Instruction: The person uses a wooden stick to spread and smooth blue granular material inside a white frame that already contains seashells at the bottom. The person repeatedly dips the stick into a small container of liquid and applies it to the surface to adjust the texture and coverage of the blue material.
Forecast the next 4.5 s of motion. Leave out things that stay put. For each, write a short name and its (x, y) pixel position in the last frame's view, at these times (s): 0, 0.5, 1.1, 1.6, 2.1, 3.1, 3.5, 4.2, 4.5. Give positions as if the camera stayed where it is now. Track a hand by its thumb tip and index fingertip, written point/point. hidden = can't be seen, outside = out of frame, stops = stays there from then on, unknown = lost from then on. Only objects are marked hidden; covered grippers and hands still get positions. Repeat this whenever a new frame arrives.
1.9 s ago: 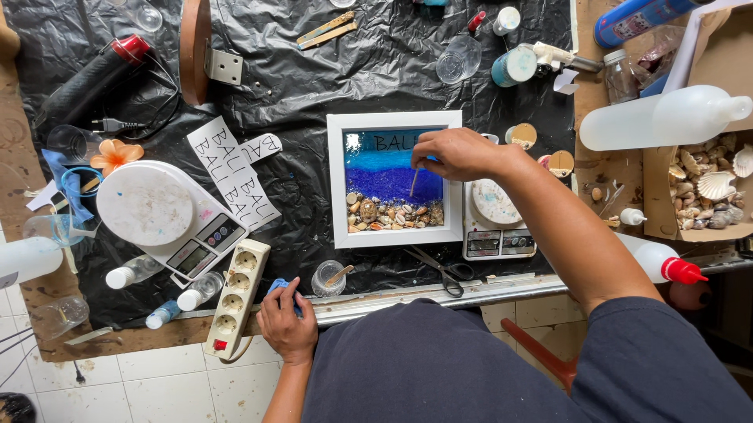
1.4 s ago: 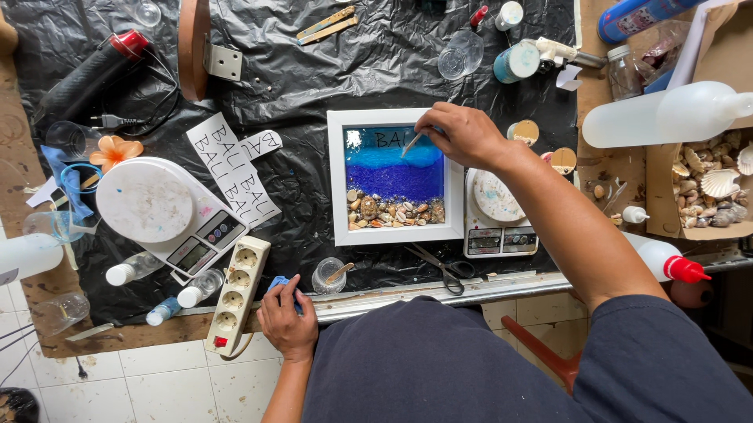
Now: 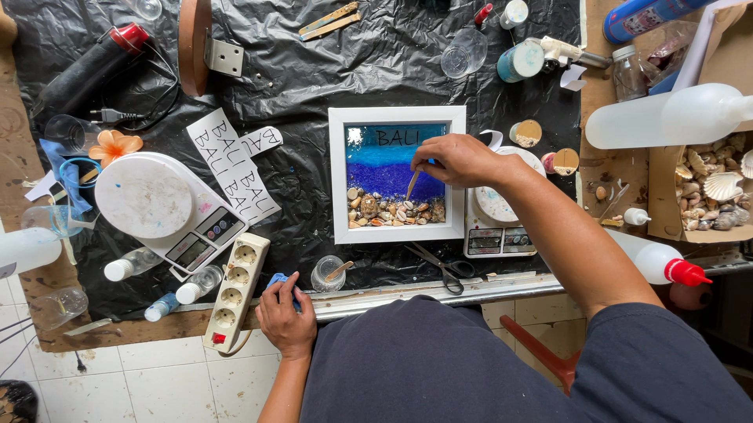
wooden craft stick: (414, 181) (417, 179) (422, 184) (424, 184) (434, 182) (439, 179) (433, 169) (442, 181) (443, 181)
right hand: (422, 168)/(415, 171) (426, 168)/(417, 168) (432, 168)/(425, 171) (434, 169)/(425, 172) (441, 169)/(433, 174) (443, 163)/(439, 169) (440, 156)/(435, 161) (445, 167)/(441, 175) (445, 167)/(443, 175)

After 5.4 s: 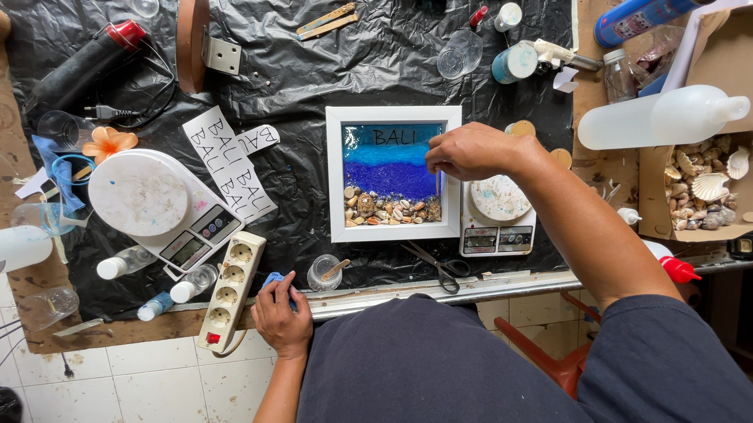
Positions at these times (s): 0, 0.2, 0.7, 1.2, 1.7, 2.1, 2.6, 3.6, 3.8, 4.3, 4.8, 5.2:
wooden craft stick: (438, 181) (438, 183) (415, 172) (386, 179) (388, 163) (383, 177) (373, 170) (358, 168) (357, 176) (354, 177) (369, 174) (375, 173)
right hand: (439, 166)/(437, 173) (440, 168)/(436, 177) (420, 156)/(417, 158) (394, 166)/(387, 167) (403, 149)/(397, 148) (399, 166)/(391, 164) (386, 156)/(382, 157) (378, 160)/(370, 158) (375, 166)/(367, 165) (372, 167)/(362, 168) (386, 162)/(377, 164) (391, 158)/(384, 162)

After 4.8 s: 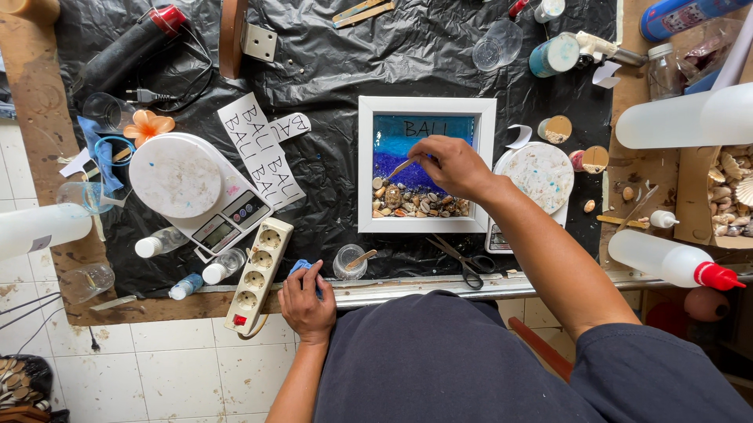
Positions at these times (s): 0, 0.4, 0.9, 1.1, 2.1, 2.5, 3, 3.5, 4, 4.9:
wooden craft stick: (401, 167) (408, 166) (425, 170) (425, 170) (427, 186) (421, 187) (439, 182) (462, 180) (452, 178) (476, 131)
small crumpled blue cloth: (301, 270) (301, 270) (308, 275) (310, 275) (310, 261) (320, 267) (314, 275) (315, 256) stops
left hand: (316, 278)/(321, 264) (317, 277)/(320, 263) (317, 277)/(303, 255) (319, 276)/(296, 257) (310, 258)/(307, 241) (313, 260)/(311, 257) (312, 266)/(307, 265) (319, 273)/(308, 247) (322, 278)/(307, 263) (320, 276)/(307, 260)
right hand: (419, 155)/(410, 157) (424, 151)/(417, 155) (438, 157)/(435, 157) (443, 155)/(437, 159) (448, 190)/(444, 187) (444, 190)/(439, 189) (463, 182)/(458, 179) (481, 175)/(479, 176) (470, 191)/(458, 181) (476, 155)/(478, 136)

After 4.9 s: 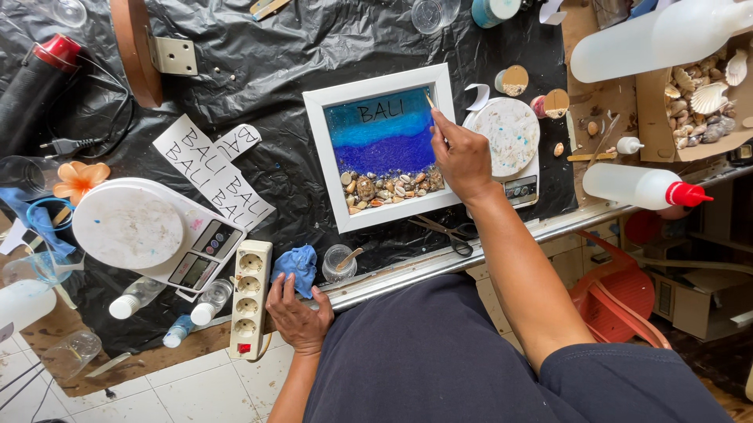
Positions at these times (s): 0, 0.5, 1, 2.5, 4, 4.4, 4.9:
wooden craft stick: (431, 105) (432, 101) (430, 100) (385, 108) (348, 119) (345, 120) (353, 115)
right hand: (436, 129)/(433, 109) (436, 127)/(434, 105) (429, 123)/(427, 102) (389, 133)/(386, 112) (361, 142)/(348, 127) (364, 144)/(351, 132) (370, 139)/(358, 128)

